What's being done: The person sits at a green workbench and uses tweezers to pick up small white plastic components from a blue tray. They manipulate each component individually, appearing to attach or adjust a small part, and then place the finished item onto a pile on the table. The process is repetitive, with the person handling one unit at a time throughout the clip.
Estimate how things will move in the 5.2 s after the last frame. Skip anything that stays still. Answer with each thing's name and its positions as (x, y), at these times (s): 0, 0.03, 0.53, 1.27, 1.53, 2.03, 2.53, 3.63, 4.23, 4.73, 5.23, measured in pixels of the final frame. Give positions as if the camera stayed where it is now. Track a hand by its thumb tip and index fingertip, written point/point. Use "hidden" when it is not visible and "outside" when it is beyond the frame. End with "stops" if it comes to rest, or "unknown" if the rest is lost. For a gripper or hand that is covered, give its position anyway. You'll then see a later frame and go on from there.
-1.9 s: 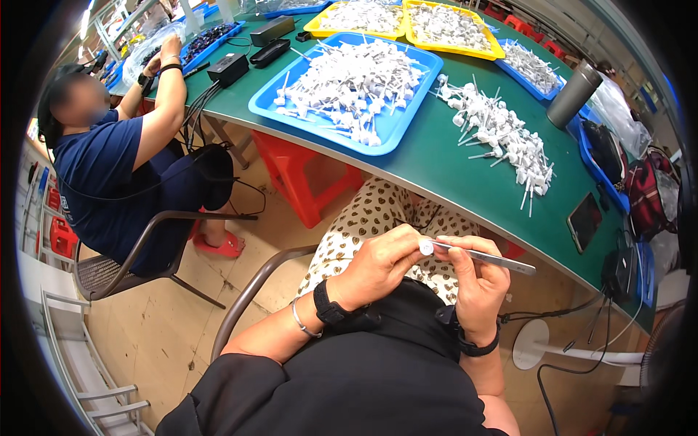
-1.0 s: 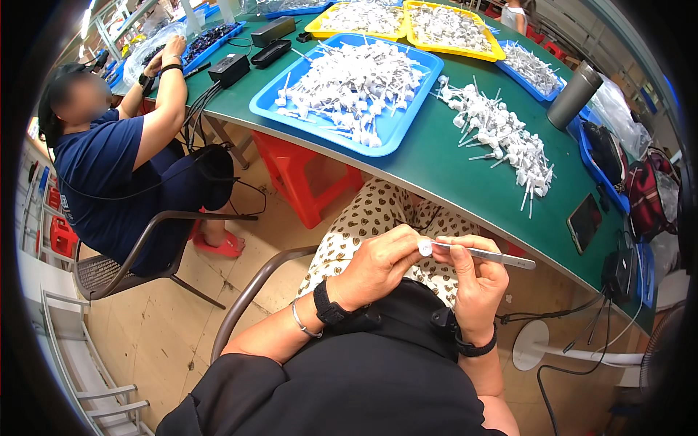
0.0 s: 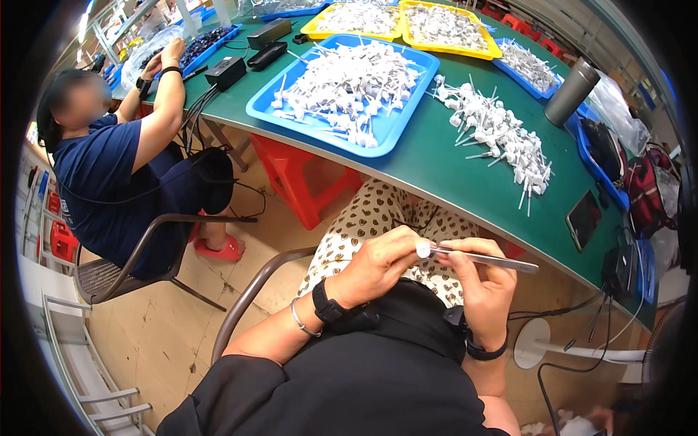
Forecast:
metal tweezers: (486, 259) (488, 260) (480, 259) (480, 261) (473, 268) (482, 258) (475, 263) (470, 269) (485, 255) (485, 252) (487, 247)
white plastic stemmed component: (423, 250) (422, 248) (422, 248) (424, 250) (424, 251) (417, 246) (418, 248) (419, 247) (417, 243) (407, 228) (404, 215)
left hand: (420, 257)/(431, 245) (419, 256)/(431, 244) (420, 256)/(430, 244) (417, 258)/(431, 244) (421, 259)/(429, 248) (416, 253)/(429, 244) (417, 253)/(430, 243) (417, 255)/(427, 245) (410, 248)/(420, 232) (410, 240)/(422, 231) (404, 219)/(419, 226)
right hand: (454, 252)/(452, 245) (455, 253)/(455, 244) (443, 253)/(445, 243) (442, 253)/(444, 246) (436, 256)/(439, 251) (448, 252)/(448, 240) (442, 253)/(443, 244) (433, 254)/(438, 247) (456, 249)/(458, 239) (459, 245)/(459, 236) (464, 242)/(463, 232)

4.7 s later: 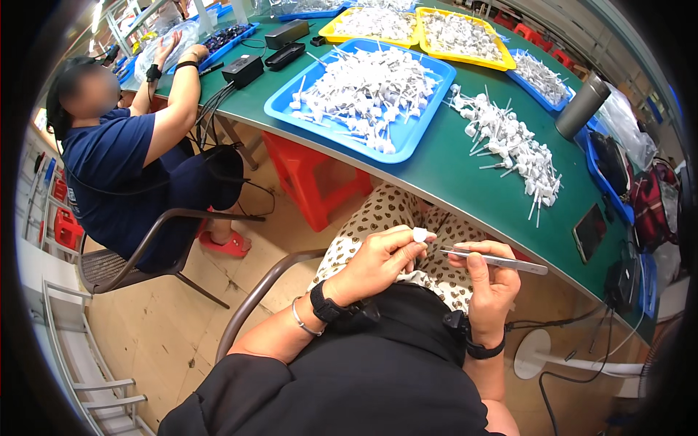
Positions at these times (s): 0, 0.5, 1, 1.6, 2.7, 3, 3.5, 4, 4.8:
metal tweezers: (495, 261) (497, 256) (496, 255) (514, 255) (531, 260) (516, 255) (494, 250) (494, 261) (493, 270)
white plastic stemmed component: (420, 234) (417, 222) (426, 202) hidden hidden hidden hidden hidden hidden
white plastic stemmed component: hidden hidden hidden hidden hidden (450, 217) (431, 244) (435, 244) (437, 252)
left hand: (422, 247)/(434, 238) (417, 226)/(431, 233) (422, 205)/(434, 217) (399, 116)/(390, 107) (481, 134)/(472, 134) (447, 213)/(453, 215) (442, 253)/(448, 241) (435, 253)/(440, 251) (433, 255)/(442, 250)
right hand: (470, 253)/(470, 244) (475, 251)/(474, 240) (476, 250)/(472, 241) (498, 249)/(494, 240) (518, 253)/(513, 242) (513, 254)/(504, 239) (492, 246)/(479, 236) (474, 256)/(472, 241) (465, 258)/(465, 249)

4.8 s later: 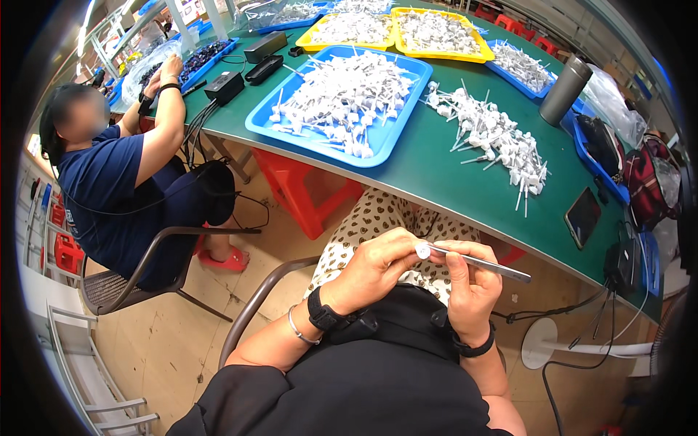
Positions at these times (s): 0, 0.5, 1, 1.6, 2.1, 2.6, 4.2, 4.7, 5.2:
metal tweezers: (481, 264) (481, 260) (481, 261) (479, 263) (482, 260) (477, 265) (477, 262) (462, 279) (476, 262)
right hand: (451, 255)/(450, 245) (451, 253)/(448, 246) (447, 254)/(447, 247) (446, 253)/(445, 248) (448, 254)/(449, 247) (443, 257)/(444, 249) (440, 254)/(442, 250) (429, 262)/(434, 256) (443, 255)/(443, 245)

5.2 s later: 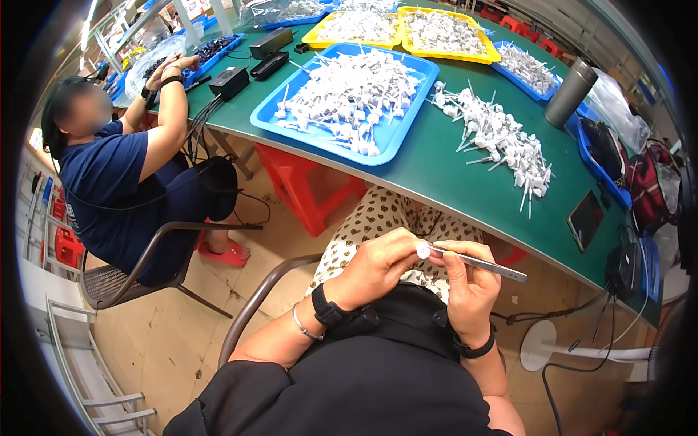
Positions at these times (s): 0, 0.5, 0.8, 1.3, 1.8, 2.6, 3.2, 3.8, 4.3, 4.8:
metal tweezers: (480, 263) (480, 261) (482, 260) (472, 273) (483, 273) (491, 251) (495, 247) (543, 248) (552, 252) (514, 255)
white plastic stemmed component: (423, 250) (423, 251) (423, 252) (423, 251) (422, 252) (415, 219) (417, 202) hidden hidden hidden
right hand: (447, 255)/(447, 245) (449, 253)/(448, 246) (453, 253)/(450, 247) (438, 256)/(443, 252) (453, 259)/(456, 251) (471, 245)/(468, 237) (478, 241)/(473, 233) (536, 240)/(527, 230) (544, 243)/(537, 232) (495, 250)/(494, 235)

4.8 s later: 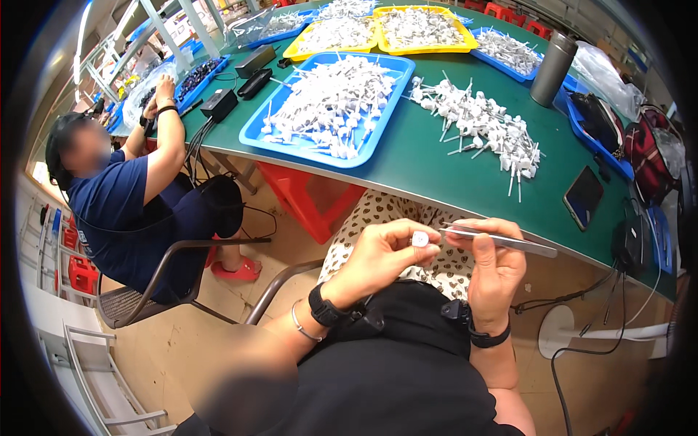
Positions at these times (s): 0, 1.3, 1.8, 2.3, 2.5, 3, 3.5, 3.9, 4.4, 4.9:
metal tweezers: (501, 240) (473, 252) (473, 250) (473, 250) (472, 250) (470, 251) (455, 261) (466, 248) stops
white plastic stemmed component: (420, 239) (417, 244) (416, 246) (415, 246) (415, 246) (417, 251) (417, 254) (410, 245) stops
left hand: (432, 243)/(438, 232) (412, 250)/(419, 241) (414, 251)/(418, 244) stops
right hand: (479, 237)/(478, 221) (438, 245)/(438, 236) (438, 245)/(438, 236) (438, 244)/(437, 238) (438, 244)/(437, 237) (432, 246)/(433, 242) (422, 252)/(423, 248) (433, 244)/(431, 236) stops

